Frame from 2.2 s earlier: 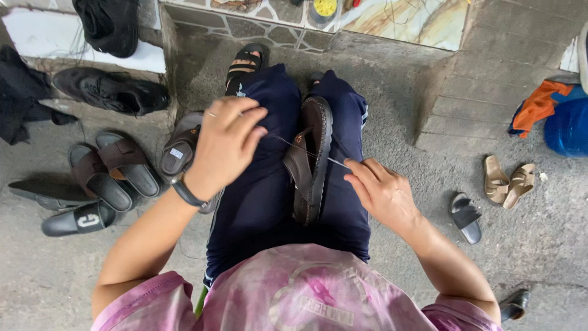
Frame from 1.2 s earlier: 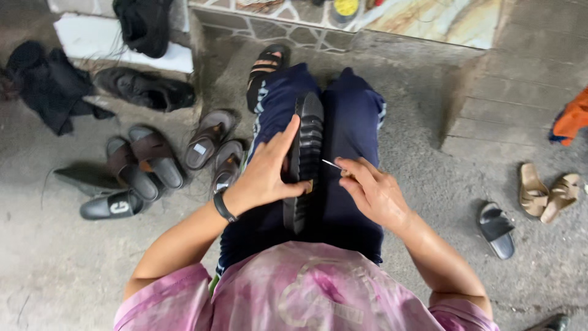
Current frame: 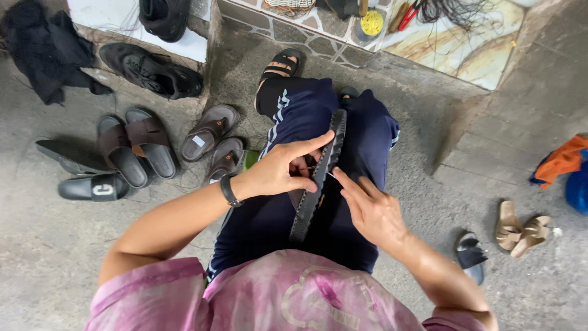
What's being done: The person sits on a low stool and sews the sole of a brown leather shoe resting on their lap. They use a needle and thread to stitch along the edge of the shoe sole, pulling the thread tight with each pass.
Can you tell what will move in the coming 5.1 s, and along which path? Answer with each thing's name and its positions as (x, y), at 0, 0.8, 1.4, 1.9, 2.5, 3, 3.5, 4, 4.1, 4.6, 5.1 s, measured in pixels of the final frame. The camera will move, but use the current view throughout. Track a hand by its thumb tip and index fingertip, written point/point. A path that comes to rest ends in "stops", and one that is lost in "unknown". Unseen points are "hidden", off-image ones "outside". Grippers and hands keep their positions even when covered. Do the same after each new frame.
brown leather thong sandal: (318, 177) (312, 177) (313, 182) (315, 180) (318, 178) (318, 178) (319, 177) (326, 183) (329, 181) (330, 189) (327, 185)
wooden-handled stitching awl: (342, 181) (332, 174) (335, 183) (332, 179) (344, 183) (341, 183) (346, 183) (351, 191) (356, 193) (361, 184) hidden
dark sewing thread: hidden hidden hidden hidden (306, 165) (317, 162) hidden hidden hidden (346, 183) (337, 167)
left hand: (317, 191)/(329, 133) (315, 186)/(326, 130) (315, 196)/(329, 137) (318, 192)/(331, 132) (288, 165)/(289, 164) (309, 165)/(310, 151) (311, 164)/(314, 140) (339, 187)/(343, 155) (342, 187)/(344, 159) (341, 186)/(347, 150) (338, 184)/(342, 139)
right hand: (344, 192)/(331, 170) (326, 178)/(330, 156) (335, 191)/(334, 168) (330, 185)/(334, 161) (337, 189)/(343, 178) (330, 183)/(335, 169) (344, 186)/(334, 168) (353, 197)/(341, 175) (363, 205)/(348, 180) (359, 189)/(365, 162) (544, 314)/(565, 328)

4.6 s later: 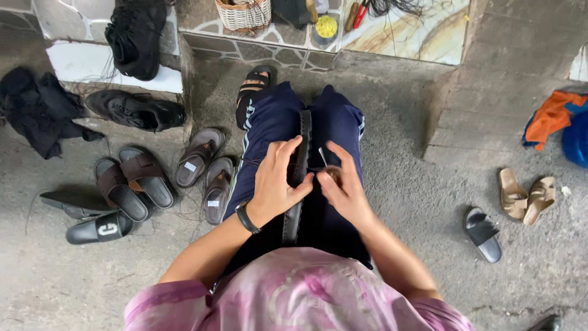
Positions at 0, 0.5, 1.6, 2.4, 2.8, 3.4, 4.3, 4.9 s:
brown leather thong sandal: (298, 177) (296, 175) (311, 172) (310, 169) (312, 168) (312, 170) (313, 179) (368, 200)
wooden-handled stitching awl: (329, 168) hidden (344, 176) (325, 165) (323, 162) (332, 163) (359, 204) hidden
dark sewing thread: (314, 169) (324, 165) hidden (329, 176) hidden hidden hidden hidden
left hand: (308, 173)/(303, 137) (307, 172)/(298, 128) (326, 189)/(304, 174) (321, 183)/(288, 148) (323, 184)/(290, 148) (323, 185)/(288, 148) (326, 190)/(295, 143) (357, 229)/(365, 226)
right hand: (327, 173)/(329, 147) (550, 269)/(575, 279) (340, 180)/(342, 156) (327, 166)/(310, 160) (327, 160)/(309, 154) (331, 171)/(313, 154) (348, 200)/(343, 193) (440, 213)/(400, 193)

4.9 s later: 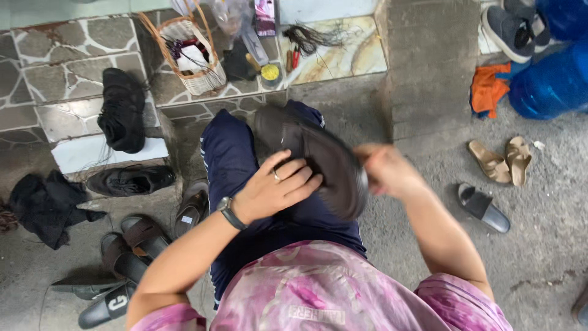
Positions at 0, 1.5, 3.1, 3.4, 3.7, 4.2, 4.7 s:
brown leather thong sandal: (312, 160) (276, 166) (282, 166) (279, 169) (278, 160) stops
wooden-handled stitching awl: hidden (297, 174) hidden (292, 194) (291, 201) (322, 166) (298, 153)
dark sewing thread: hidden hidden (317, 173) (306, 160) (304, 158) (246, 148) hidden
left hand: (311, 185)/(316, 179) (268, 152)/(283, 174) (279, 165)/(275, 177) (276, 161)/(277, 168) (272, 153)/(271, 170) (222, 152)/(205, 142) (255, 172)/(239, 153)
right hand: (373, 154)/(347, 157) (288, 177)/(287, 177) (411, 179)/(409, 171) (287, 184)/(280, 172) (286, 187)/(281, 189) (307, 177)/(310, 160) (304, 156)/(285, 152)

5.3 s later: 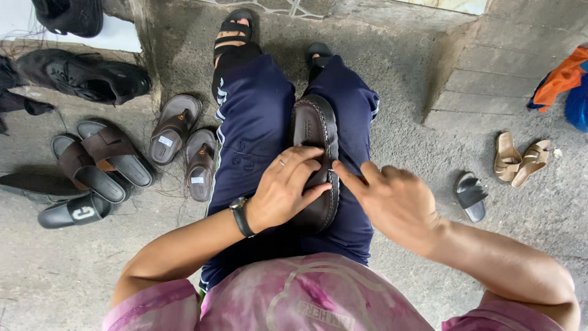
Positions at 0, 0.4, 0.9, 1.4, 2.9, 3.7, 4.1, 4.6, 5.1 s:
brown leather thong sandal: (315, 164) (317, 165) (324, 174) (319, 163) (318, 158) (316, 165) (320, 164) (319, 161) (315, 156)
wooden-handled stitching awl: (349, 177) (348, 177) (348, 176) (364, 185) (362, 183) (361, 175) (359, 169) (356, 168) (346, 164)
dark sewing thread: hidden hidden hidden hidden hidden (288, 156) (254, 138) stops
left hand: (331, 184)/(321, 166) (339, 181)/(330, 165) (299, 189)/(303, 184) (308, 179)/(315, 162) (263, 139)/(270, 137) (271, 125)/(268, 142) (328, 204)/(307, 162) (331, 186)/(317, 172) (338, 182)/(334, 169)
right hand: (370, 182)/(337, 166) (349, 178)/(336, 164) (346, 179)/(342, 174) (372, 185)/(351, 172) (355, 164)/(336, 154) (348, 159)/(333, 146) (362, 170)/(340, 163) (368, 169)/(341, 160) (354, 168)/(339, 159)

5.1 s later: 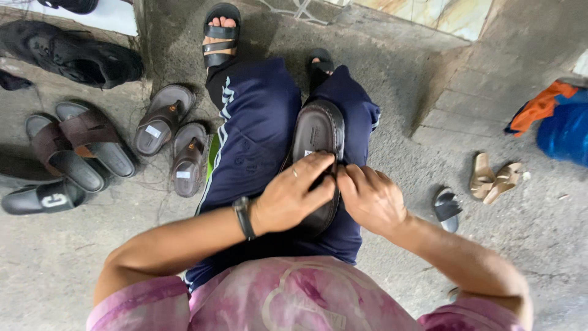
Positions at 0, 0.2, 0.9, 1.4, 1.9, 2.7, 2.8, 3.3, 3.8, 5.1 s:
brown leather thong sandal: (316, 165) (334, 170) (333, 167) (322, 166) (315, 168) (323, 169) stops
wooden-handled stitching awl: (344, 175) (348, 177) (363, 184) (346, 183) (349, 191) (354, 205) (356, 211) (395, 219) hidden (353, 177)
dark sewing thread: (253, 143) (253, 143) (253, 143) (305, 163) (358, 183) (361, 179) (361, 181) (360, 186) (359, 191) (259, 141)
left hand: (337, 193)/(335, 180) (339, 212)/(352, 192) (337, 228)/(351, 186) (331, 186)/(335, 184) (311, 174)/(321, 161) (305, 176)/(311, 172) (301, 174)/(314, 167) (295, 172)/(295, 174) (292, 153)/(294, 136) (313, 174)/(335, 151)
right hand: (351, 180)/(337, 170) (367, 187)/(360, 179) (364, 193)/(360, 181) (346, 189)/(347, 177) (398, 189)/(376, 172) (334, 202)/(337, 191) (338, 205)/(331, 205) (370, 210)/(367, 218) (426, 182)/(403, 149) (363, 183)/(341, 174)

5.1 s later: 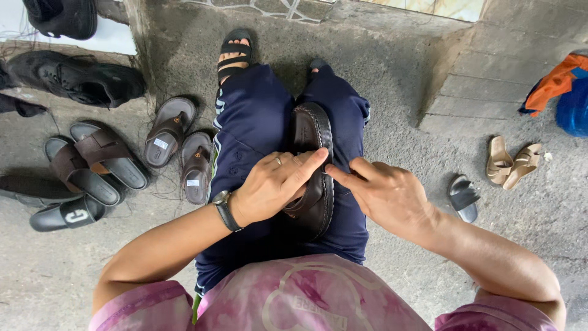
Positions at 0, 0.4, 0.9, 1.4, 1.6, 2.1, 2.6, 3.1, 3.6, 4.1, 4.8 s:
brown leather thong sandal: (311, 171) (315, 171) (313, 168) (315, 170) (311, 169) (310, 173) (310, 173) (308, 170) (310, 170) (311, 172) (348, 164)
wooden-handled stitching awl: (347, 175) (348, 174) (350, 174) (356, 182) (358, 186) (363, 194) (357, 178) (349, 180) (353, 170) (346, 176) hidden
dark sewing thread: (248, 147) (282, 159) (322, 172) (358, 185) (353, 188) (342, 196) (309, 179) (274, 162) (242, 153) stops
left hand: (305, 175)/(323, 151) (316, 176)/(316, 154) (305, 188)/(301, 167) (285, 186)/(312, 176) (291, 196)/(290, 198) (260, 174)/(268, 171) (292, 184)/(283, 176) (251, 132)/(252, 144) (303, 184)/(313, 152) (322, 183)/(317, 153) (338, 194)/(345, 153)
right hand: (357, 180)/(334, 172) (341, 177)/(329, 172) (343, 181)/(330, 170) (404, 190)/(370, 167) (376, 213)/(343, 191) (358, 191)/(356, 193) (343, 191)/(346, 149) (341, 169)/(322, 152) (357, 173)/(331, 168) (362, 176)/(327, 164) (368, 184)/(368, 174)

